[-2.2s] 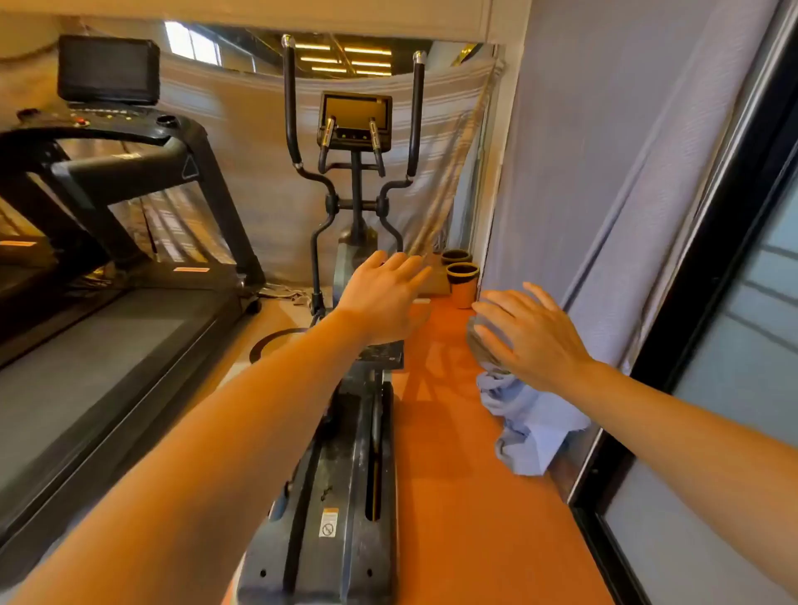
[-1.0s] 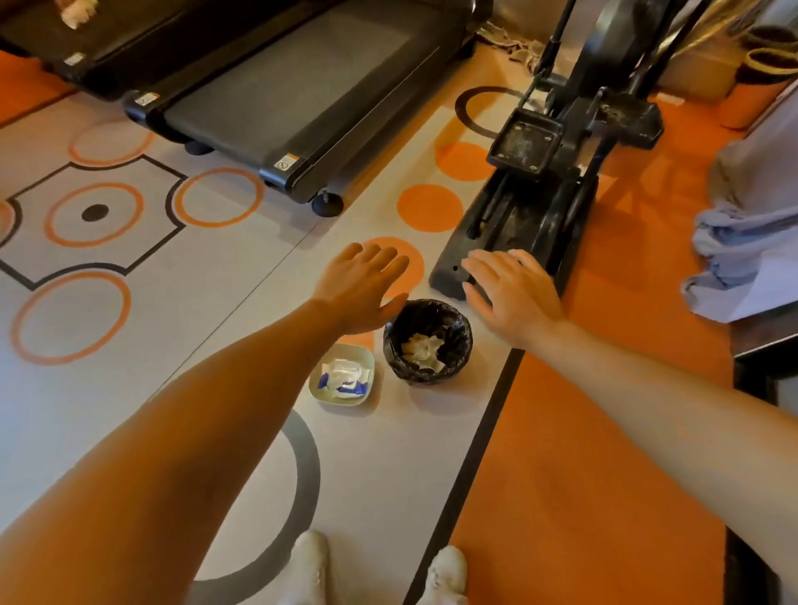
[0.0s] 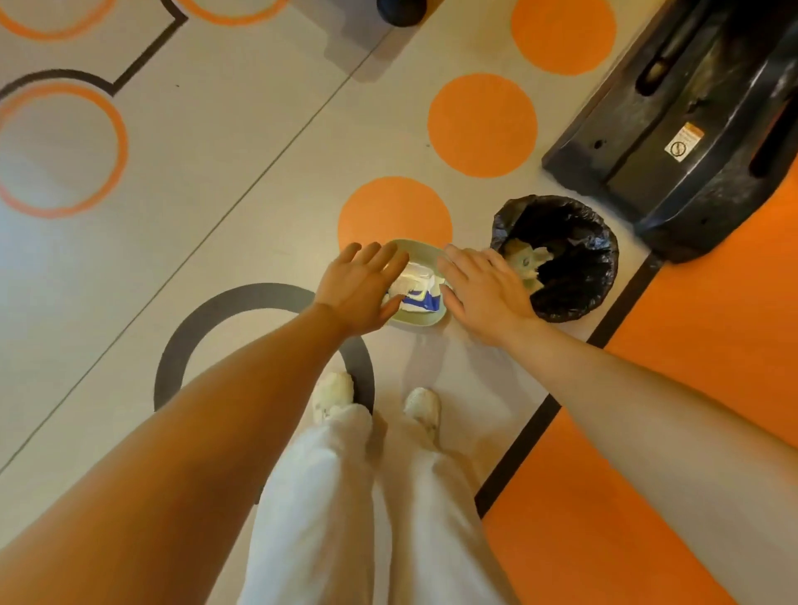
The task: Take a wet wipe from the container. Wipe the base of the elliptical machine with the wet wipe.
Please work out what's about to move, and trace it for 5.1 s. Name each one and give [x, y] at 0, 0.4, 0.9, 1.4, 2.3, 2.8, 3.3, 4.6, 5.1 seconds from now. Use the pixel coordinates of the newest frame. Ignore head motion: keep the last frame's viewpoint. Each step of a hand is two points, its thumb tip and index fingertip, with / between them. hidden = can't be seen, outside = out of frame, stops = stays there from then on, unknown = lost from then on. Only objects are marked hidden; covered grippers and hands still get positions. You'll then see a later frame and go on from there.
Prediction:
white wet wipe: hidden hidden hidden [404, 283] [420, 274] [521, 232] outside outside outside
left hand: [404, 296]/[399, 257] [389, 293]/[389, 267] [394, 286]/[395, 279] [374, 293]/[380, 296] [399, 282]/[400, 252] [438, 254]/[455, 212] [795, 273]/outside outside outside
right hand: [447, 284]/[446, 265] [421, 301]/[418, 286] [406, 293]/[403, 282] [420, 306]/[415, 299] [434, 283]/[435, 279] [545, 246]/[548, 241] outside outside outside

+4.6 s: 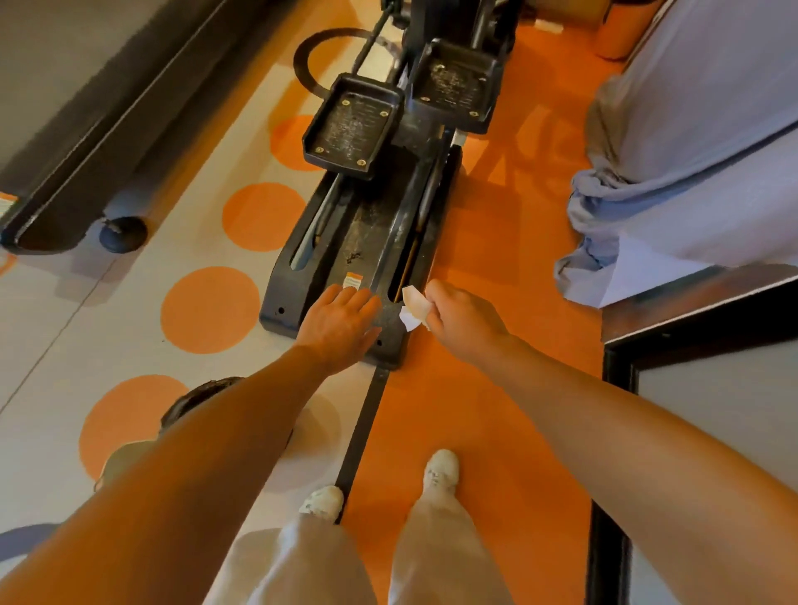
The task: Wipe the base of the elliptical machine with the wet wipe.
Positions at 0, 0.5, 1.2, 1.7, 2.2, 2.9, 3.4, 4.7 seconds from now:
white wet wipe: [415, 308] [430, 272] [396, 262] [402, 298] [377, 316] [376, 330] [375, 340] [374, 333]
left hand: [381, 328]/[380, 296] [390, 308]/[377, 284] [383, 299]/[366, 290] [400, 324]/[382, 321] [381, 340]/[365, 337] [381, 348]/[358, 341] stops
right hand: [425, 303]/[429, 296] [439, 264]/[439, 259] [404, 258]/[398, 254] [419, 293]/[407, 291] [402, 320]/[392, 317] [384, 330]/[366, 321] [369, 346]/[348, 333] [378, 338]/[362, 327]

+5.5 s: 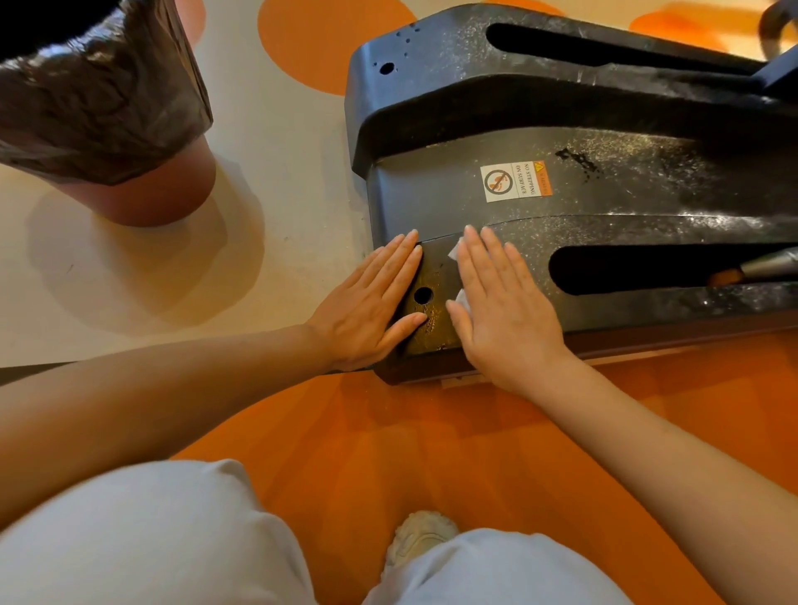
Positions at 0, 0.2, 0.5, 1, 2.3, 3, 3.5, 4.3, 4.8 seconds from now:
white wet wipe: [461, 281] [489, 276] [498, 272] [501, 280] [530, 248] [555, 226] [621, 221] [651, 220] [647, 225]
left hand: [426, 309]/[419, 243] [430, 309]/[427, 242] [433, 307]/[432, 242] [447, 303]/[453, 237] [515, 272]/[491, 221] stops
right hand: [450, 298]/[465, 241] [473, 282]/[494, 223] [486, 277]/[501, 221] [490, 286]/[503, 226] [530, 259]/[539, 212] [553, 235]/[571, 191] [612, 219]/[645, 197] [641, 217]/[682, 205] [654, 215]/[683, 199]

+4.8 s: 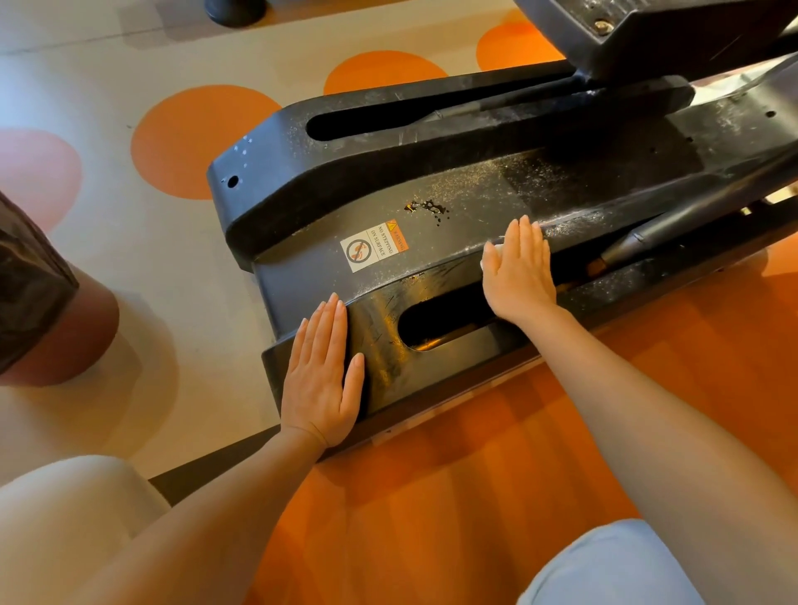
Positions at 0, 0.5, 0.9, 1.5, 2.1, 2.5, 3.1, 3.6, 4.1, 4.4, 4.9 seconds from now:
white wet wipe: [496, 252] [511, 251] [540, 244] [551, 236] [578, 223] [583, 217] [578, 217] [575, 220] [551, 230] [531, 244] [449, 276]
right hand: [493, 245]/[520, 219] [502, 247]/[532, 221] [533, 238]/[567, 218] [544, 232]/[578, 214] [569, 216]/[604, 204] [585, 209]/[621, 199] [587, 205]/[602, 190] [584, 202]/[585, 187] [553, 216]/[549, 202] [534, 226]/[530, 204] [444, 267]/[454, 229]

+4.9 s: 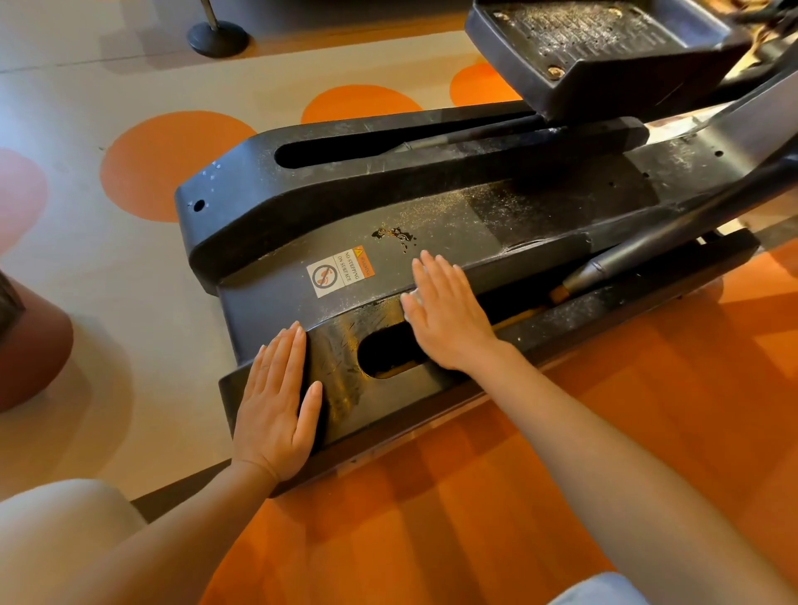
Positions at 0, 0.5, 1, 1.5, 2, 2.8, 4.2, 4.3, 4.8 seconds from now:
white wet wipe: [413, 302] [342, 359] [366, 407] [427, 368] [479, 342] [524, 320] [587, 301] [583, 301] [560, 319]
right hand: [407, 293]/[418, 256] [334, 356]/[339, 303] [356, 405]/[366, 352] [419, 361]/[448, 326] [470, 332]/[519, 309] [522, 313]/[560, 296] [591, 294]/[621, 278] [588, 295]/[615, 278] [569, 310]/[567, 280]

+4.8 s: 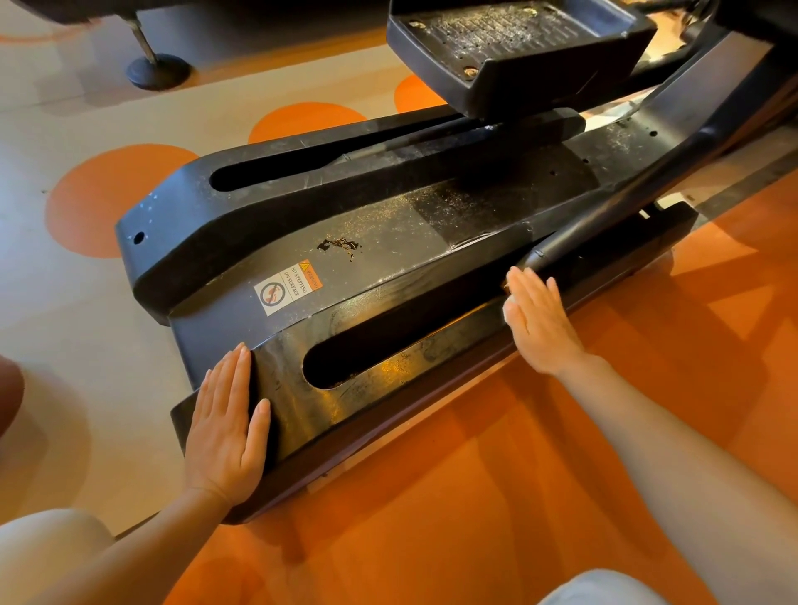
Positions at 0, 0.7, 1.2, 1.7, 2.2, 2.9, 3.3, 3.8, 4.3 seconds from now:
white wet wipe: [507, 308] [449, 335] [340, 402] [314, 407] [316, 367] [249, 272] [242, 271] [236, 295] [223, 313]
left hand: [267, 397]/[250, 349] [266, 397]/[248, 347] [267, 396]/[249, 348] [269, 396]/[247, 348] [254, 391]/[236, 347] [193, 310]/[185, 304] [170, 287]/[165, 264] [176, 289]/[162, 246] [170, 287]/[159, 247]
right hand: [512, 298]/[510, 269] [450, 334]/[454, 297] [335, 400]/[338, 350] [310, 405]/[308, 365] [319, 362]/[297, 341] [255, 265]/[235, 255] [246, 262]/[227, 254] [231, 297]/[229, 287] [213, 310]/[197, 286]

